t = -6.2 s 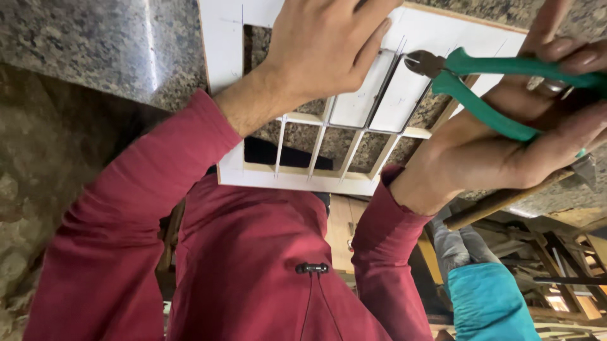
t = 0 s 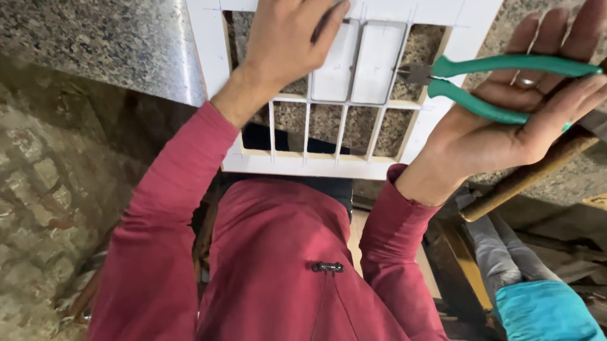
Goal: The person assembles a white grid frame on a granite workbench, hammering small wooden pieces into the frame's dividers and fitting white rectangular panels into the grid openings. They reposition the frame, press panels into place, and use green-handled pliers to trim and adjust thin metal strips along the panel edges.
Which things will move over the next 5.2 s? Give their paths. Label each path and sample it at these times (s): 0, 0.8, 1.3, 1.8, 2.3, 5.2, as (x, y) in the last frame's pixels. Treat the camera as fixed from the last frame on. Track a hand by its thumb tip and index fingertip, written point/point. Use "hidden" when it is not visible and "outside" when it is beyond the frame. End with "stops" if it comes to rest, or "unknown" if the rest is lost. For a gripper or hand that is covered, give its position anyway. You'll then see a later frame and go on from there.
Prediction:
green-handled cutting pliers: (488, 85) (459, 77) (453, 47) (454, 64) (456, 56) (511, 97)
right hand: (592, 104)/outside (558, 73)/(569, 17) (544, 52)/outside (568, 87)/(514, 55) (574, 64)/(521, 39) outside

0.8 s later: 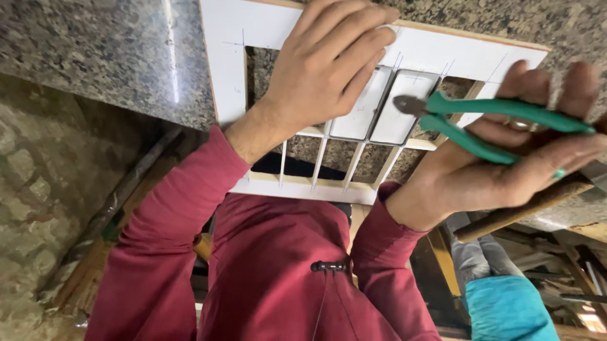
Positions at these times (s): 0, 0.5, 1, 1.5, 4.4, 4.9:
white wooden grid frame: (346, 114) (344, 112) (344, 112) (344, 113) hidden (331, 51)
green-handled cutting pliers: (479, 125) (482, 104) (474, 109) (476, 99) (522, 143) (522, 143)
right hand: (585, 156)/(605, 100) (582, 145)/(580, 83) (590, 165)/(542, 122) (598, 141)/(550, 106) outside (518, 163)/(556, 172)

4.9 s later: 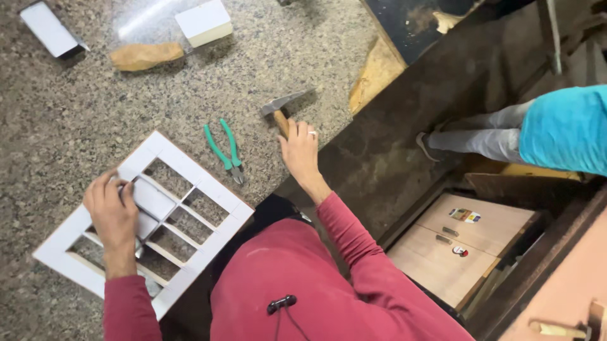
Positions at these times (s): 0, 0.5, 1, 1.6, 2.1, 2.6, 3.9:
white wooden grid frame: (144, 227) (158, 215) (161, 218) (145, 220) (138, 219) (138, 219) (143, 220)
green-handled cutting pliers: (226, 153) (226, 153) (218, 134) (97, 160) (113, 170) (148, 154) (129, 154)
left hand: (132, 183)/(124, 183) (132, 176)/(129, 169) stops
right hand: (277, 135)/(290, 114) (244, 140)/(248, 117) (232, 127)/(235, 97) (159, 135)/(142, 126) (161, 161)/(159, 126) (194, 123)/(188, 101) (188, 117)/(164, 110)

